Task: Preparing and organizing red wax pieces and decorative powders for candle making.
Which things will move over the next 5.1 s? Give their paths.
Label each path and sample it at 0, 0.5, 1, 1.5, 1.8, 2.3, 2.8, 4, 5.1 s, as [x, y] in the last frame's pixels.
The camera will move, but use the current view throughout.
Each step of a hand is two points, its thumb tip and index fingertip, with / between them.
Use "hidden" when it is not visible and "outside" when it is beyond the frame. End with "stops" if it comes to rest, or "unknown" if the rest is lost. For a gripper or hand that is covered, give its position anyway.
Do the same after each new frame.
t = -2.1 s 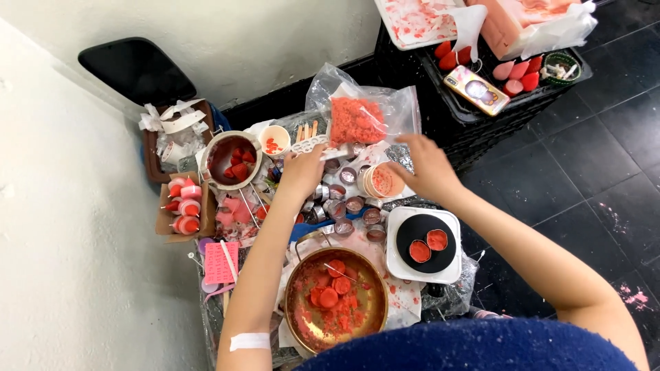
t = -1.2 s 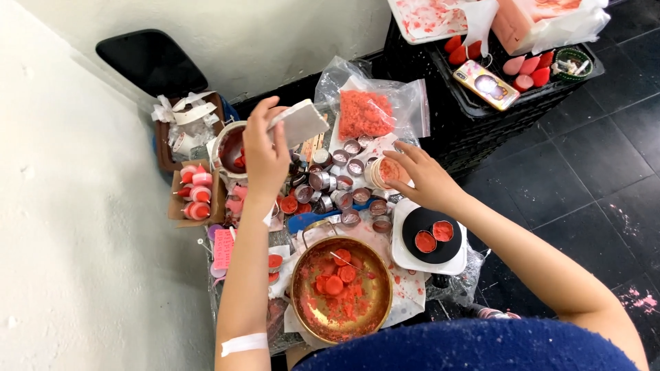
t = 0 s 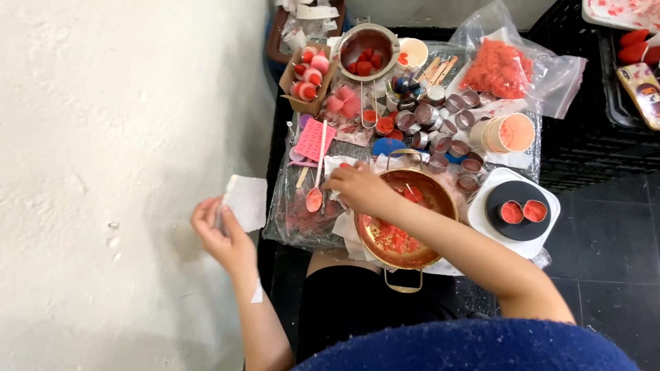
white alphabet silicone mold: [244, 203] [288, 224] [290, 227] [297, 224] [301, 222] [308, 228] stops
long pink plastic spoon: [318, 178] [324, 175] [325, 168] [321, 173] [322, 171] [332, 169] stops
left hand: [226, 208]/[212, 199] [311, 244]/[310, 231] [322, 238]/[315, 226] [332, 232]/[324, 219] [320, 214]/[311, 220] [314, 188]/[310, 182] [326, 196]/[317, 197] [396, 249]/[392, 242] [393, 252]/[390, 247]
right hand: [342, 198]/[323, 188] [328, 192]/[326, 192] [324, 183]/[321, 182] [327, 187]/[318, 180] [371, 220]/[370, 210] [404, 240]/[399, 229] [409, 243]/[407, 231] [519, 236]/[532, 231] [515, 229]/[523, 228]

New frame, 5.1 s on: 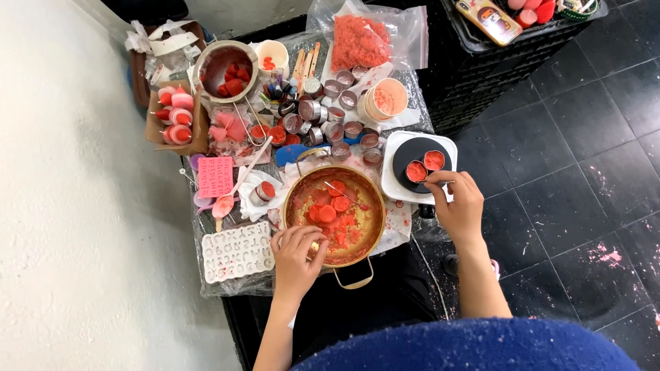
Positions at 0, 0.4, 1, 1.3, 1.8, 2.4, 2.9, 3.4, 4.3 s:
metal tealight cup: [416, 172] [409, 173] [339, 201] [328, 210] [321, 213] [327, 210] [336, 191] [328, 197] [325, 208]
metal tweezers: [438, 182] [432, 186] [370, 196] [358, 206] [343, 213] [351, 211] [366, 197] [350, 210] [348, 211]
left hand: [327, 243]/[322, 239] [325, 242]/[320, 234] [313, 244]/[298, 219] [310, 244]/[287, 220] [310, 247]/[288, 222] [307, 238]/[287, 215] [302, 244]/[288, 219] [278, 227]/[263, 209] [258, 228]/[247, 215]
right hand: [428, 182]/[432, 179] [422, 183]/[427, 180] [371, 194]/[372, 194] [357, 204]/[358, 206] [352, 211]/[350, 213] [362, 208]/[362, 211] [366, 199]/[369, 196] [355, 216]/[353, 212] [357, 205]/[351, 212]

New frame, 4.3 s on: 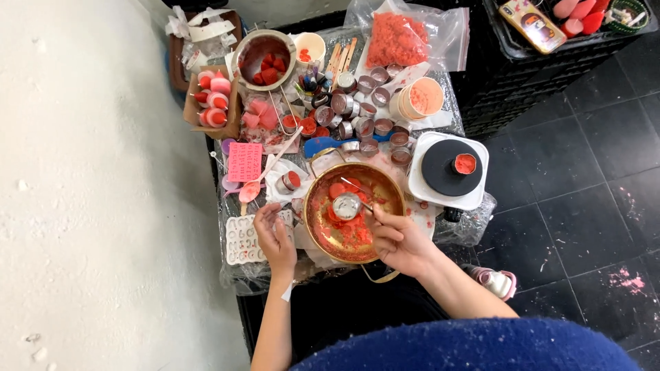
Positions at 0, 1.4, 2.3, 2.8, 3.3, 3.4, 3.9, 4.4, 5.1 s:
metal tealight cup: [346, 206] [354, 117] hidden hidden hidden hidden hidden hidden hidden
metal tealight cup: [465, 164] [465, 164] [465, 164] [462, 165] [461, 168] [457, 169] stops
metal tweezers: [370, 210] [371, 124] [481, 163] [482, 178] [480, 178] [478, 179] [484, 176] [476, 169] [477, 181]
right hand: [379, 206]/[373, 212] [360, 128]/[364, 119] [469, 164]/[483, 158] [471, 177]/[483, 174] [470, 178]/[482, 175] [468, 179]/[480, 177] [474, 177]/[486, 171] [467, 175]/[473, 167] [469, 185]/[479, 179]

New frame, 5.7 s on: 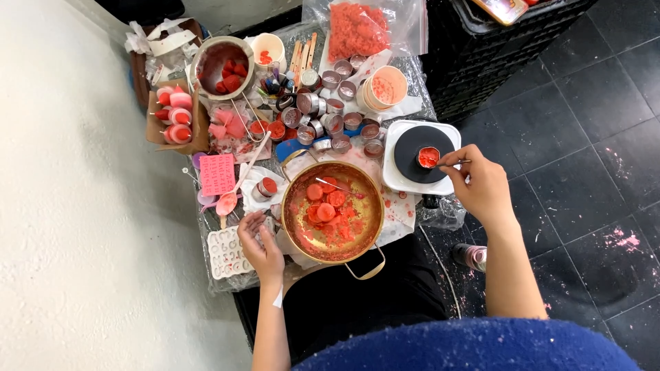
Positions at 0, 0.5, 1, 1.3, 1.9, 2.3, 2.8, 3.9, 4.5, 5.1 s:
metal tealight cup: [429, 157] [427, 158] [418, 163] [357, 197] [320, 214] [322, 209] [327, 202] [331, 200] [328, 186] [341, 107]
metal tweezers: [452, 164] [451, 165] [444, 171] [379, 202] [344, 209] [346, 206] [350, 200] [360, 197] [357, 182] hidden
left hand: [262, 226]/[253, 213] [263, 227]/[253, 214] [264, 226]/[254, 213] [264, 225]/[255, 212] [269, 223]/[258, 211] [270, 222]/[259, 211] [270, 222]/[260, 211] [278, 220]/[267, 211] [276, 218]/[264, 207] [283, 129]/[280, 101]
right hand: [445, 166]/[454, 162] [444, 168]/[453, 163] [436, 173]/[447, 169] [371, 207]/[379, 201] [346, 208]/[348, 207] [350, 204]/[350, 204] [356, 200]/[358, 199] [359, 198]/[360, 194] [358, 181]/[362, 179] [351, 108]/[347, 99]

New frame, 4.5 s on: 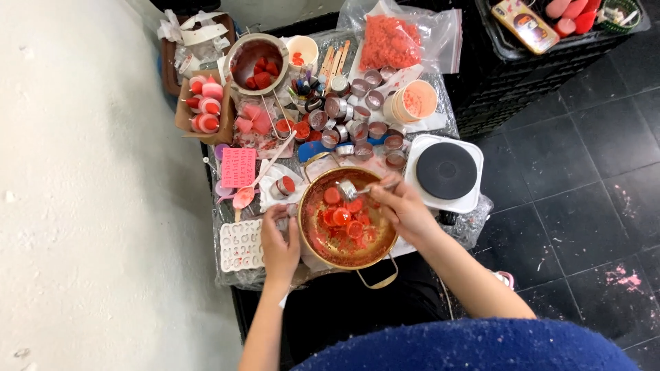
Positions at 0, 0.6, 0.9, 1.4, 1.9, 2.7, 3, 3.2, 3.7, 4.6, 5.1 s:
metal tealight cup: [346, 190] [368, 112] hidden hidden hidden hidden hidden hidden hidden hidden hidden
black-handled scissors: hidden hidden hidden hidden [318, 105] [323, 92] [322, 67] [296, 62] [205, 166] [236, 167] [239, 154]
left hand: [290, 216]/[279, 204] [307, 128]/[307, 99] [313, 124]/[310, 99] [327, 128]/[323, 105] [305, 131]/[297, 117] [321, 110]/[312, 96] [309, 84]/[304, 68] [278, 83]/[270, 64] [204, 194]/[200, 189] [236, 190]/[216, 181] [316, 125]/[317, 115]
right hand: [378, 188]/[381, 186] [378, 114]/[376, 105] [374, 105]/[373, 95] [341, 77]/[348, 76] [341, 97]/[341, 84] [360, 80]/[358, 66] [363, 81]/[361, 66] [366, 83]/[364, 69] [369, 72]/[372, 63] [351, 99]/[352, 79] [355, 92]/[348, 80]

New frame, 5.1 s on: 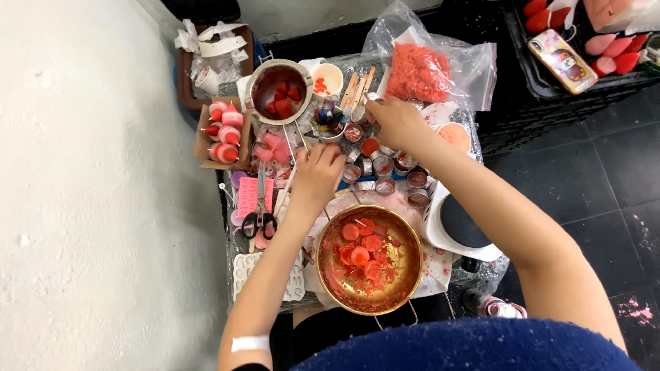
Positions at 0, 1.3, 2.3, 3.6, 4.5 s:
left hand: [341, 167]/[343, 156] [370, 127]/[367, 109] [380, 120]/[372, 99] [358, 107]/[359, 103] [341, 134]/[340, 134]
right hand: [381, 130]/[375, 118] [394, 132]/[396, 115] [405, 118]/[412, 94] [411, 127]/[417, 103] [405, 130]/[410, 105]

